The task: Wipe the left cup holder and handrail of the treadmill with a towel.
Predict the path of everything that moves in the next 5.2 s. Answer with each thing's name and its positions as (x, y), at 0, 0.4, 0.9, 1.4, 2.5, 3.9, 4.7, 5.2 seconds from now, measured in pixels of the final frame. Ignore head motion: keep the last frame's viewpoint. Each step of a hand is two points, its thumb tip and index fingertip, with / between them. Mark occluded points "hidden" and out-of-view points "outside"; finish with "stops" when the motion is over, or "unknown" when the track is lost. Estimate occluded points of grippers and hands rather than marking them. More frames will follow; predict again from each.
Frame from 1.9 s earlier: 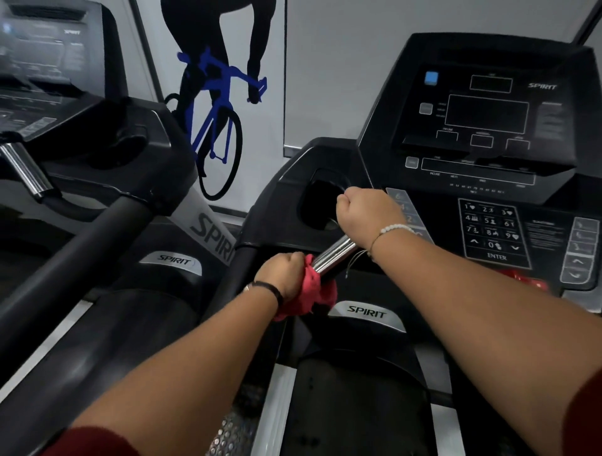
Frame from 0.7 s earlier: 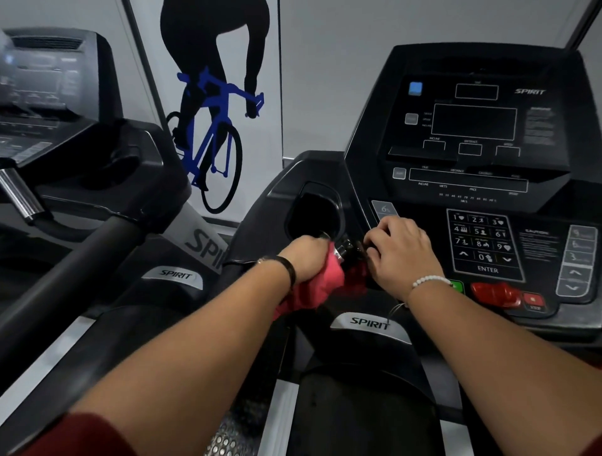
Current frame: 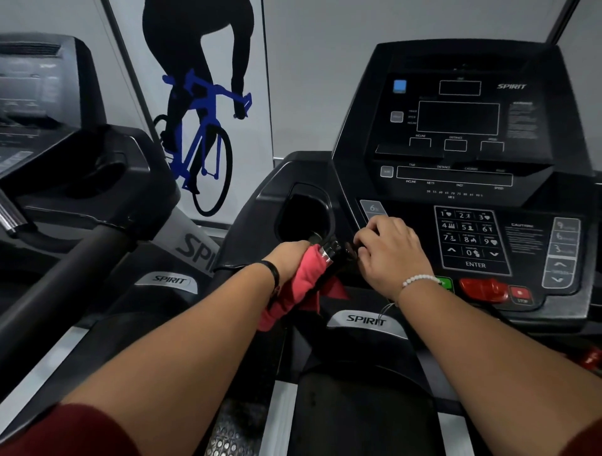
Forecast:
pink towel: (301, 280) (310, 287) (309, 278) (296, 286) (286, 295) (238, 315) (229, 309) (200, 303)
left hand: (311, 244)/(312, 255) (320, 240)/(325, 257) (333, 289)/(308, 264) (313, 300)/(297, 278) (285, 308)/(278, 289) (246, 296)/(227, 266) (244, 313)/(211, 283) (135, 315)/(143, 276)
right hand: (364, 246)/(359, 244) (363, 251)/(360, 244) (367, 250)/(361, 243) (366, 248)/(360, 242) (314, 224)/(303, 224) (305, 223)/(310, 226) (243, 268)/(243, 263) (185, 325)/(223, 286)

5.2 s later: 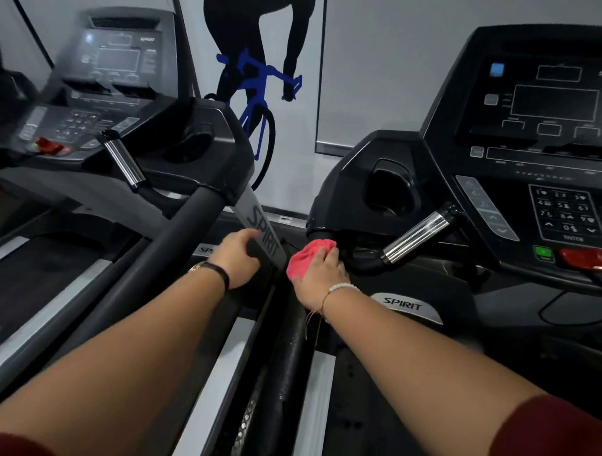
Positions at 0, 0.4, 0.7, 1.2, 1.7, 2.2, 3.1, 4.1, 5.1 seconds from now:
pink towel: (309, 257) (312, 247) (307, 259) (308, 246) (313, 246) (290, 314) (320, 283) (309, 272) (286, 285)
left hand: (256, 262)/(257, 230) (189, 277)/(193, 245) (188, 273)/(193, 245) (185, 274)/(193, 245) (176, 295)/(187, 261) (191, 280)/(196, 244) (191, 280)/(196, 245) (174, 273)/(196, 245) (176, 274)/(197, 248)
right hand: (298, 273)/(326, 245) (308, 261)/(306, 236) (305, 276)/(303, 252) (310, 265)/(308, 240) (307, 259)/(316, 234) (281, 332)/(292, 295) (305, 292)/(329, 276) (297, 287)/(314, 259) (280, 305)/(280, 295)

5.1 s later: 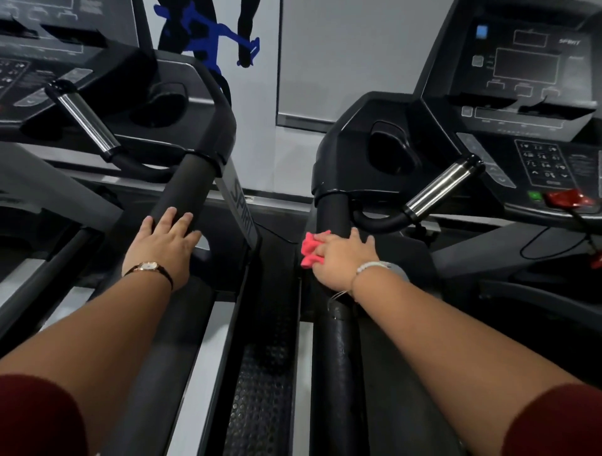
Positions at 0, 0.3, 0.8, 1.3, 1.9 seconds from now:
pink towel: (312, 249) (313, 345) (329, 342) (357, 325) (364, 321)
left hand: (182, 251)/(201, 221) (191, 257)/(202, 226) (336, 260)/(345, 252) (337, 272)/(341, 255) (337, 273)/(341, 254)
right hand: (312, 269)/(303, 261) (312, 363)/(305, 359) (319, 371)/(321, 314) (343, 317)/(357, 289) (350, 261)/(333, 284)

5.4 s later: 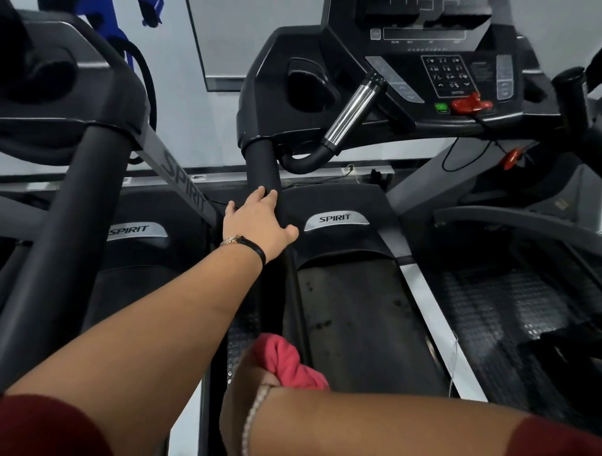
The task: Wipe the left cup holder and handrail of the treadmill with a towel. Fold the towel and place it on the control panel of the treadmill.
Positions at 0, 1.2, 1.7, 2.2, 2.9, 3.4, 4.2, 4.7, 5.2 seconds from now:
pink towel: hidden (311, 304) (318, 317) (345, 181) (338, 127) (352, 100) (375, 64) (397, 31) outside

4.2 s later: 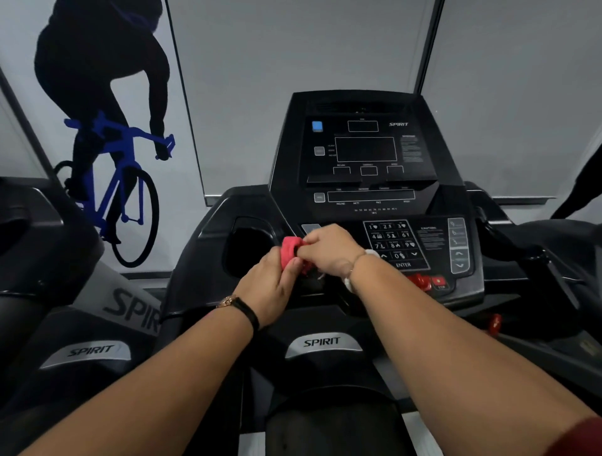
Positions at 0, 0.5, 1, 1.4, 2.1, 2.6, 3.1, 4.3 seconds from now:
pink towel: (292, 252) (314, 220) (379, 174) (386, 160) (370, 167) (363, 178) (383, 156) (383, 155)
left hand: (302, 258)/(299, 249) (355, 192)/(350, 187) (396, 148)/(395, 139) (371, 116)/(363, 106) (319, 102)/(323, 124) (321, 157)/(313, 140) (306, 133)/(308, 118) (392, 102)/(385, 107)
right hand: (298, 254)/(298, 261) (363, 172)/(364, 169) (422, 98)/(414, 97) (417, 83)/(420, 71) (435, 98)/(432, 95) (407, 139)/(424, 110) (436, 120)/(441, 110) (400, 116)/(397, 109)

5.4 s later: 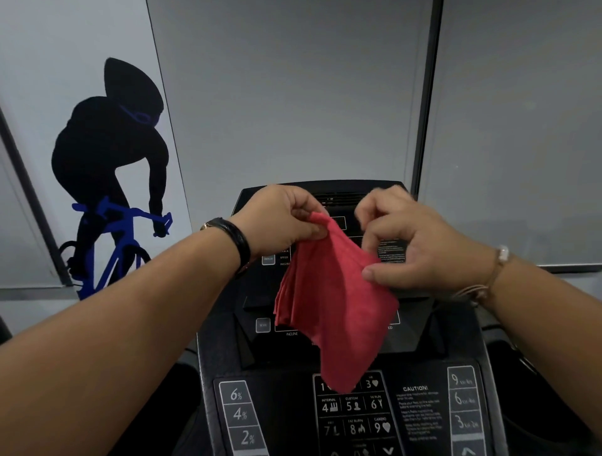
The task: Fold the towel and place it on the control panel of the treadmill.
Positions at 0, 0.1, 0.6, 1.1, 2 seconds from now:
pink towel: (336, 301) (334, 294) (330, 266) (334, 276) (335, 284)
left hand: (325, 236)/(329, 221) (328, 233)/(331, 218) (293, 221)/(301, 210) (318, 284)/(306, 284) (325, 275)/(320, 249)
right hand: (358, 273)/(369, 267) (357, 292)/(379, 280) (367, 239)/(375, 239) (349, 272)/(363, 275) (339, 273)/(345, 268)

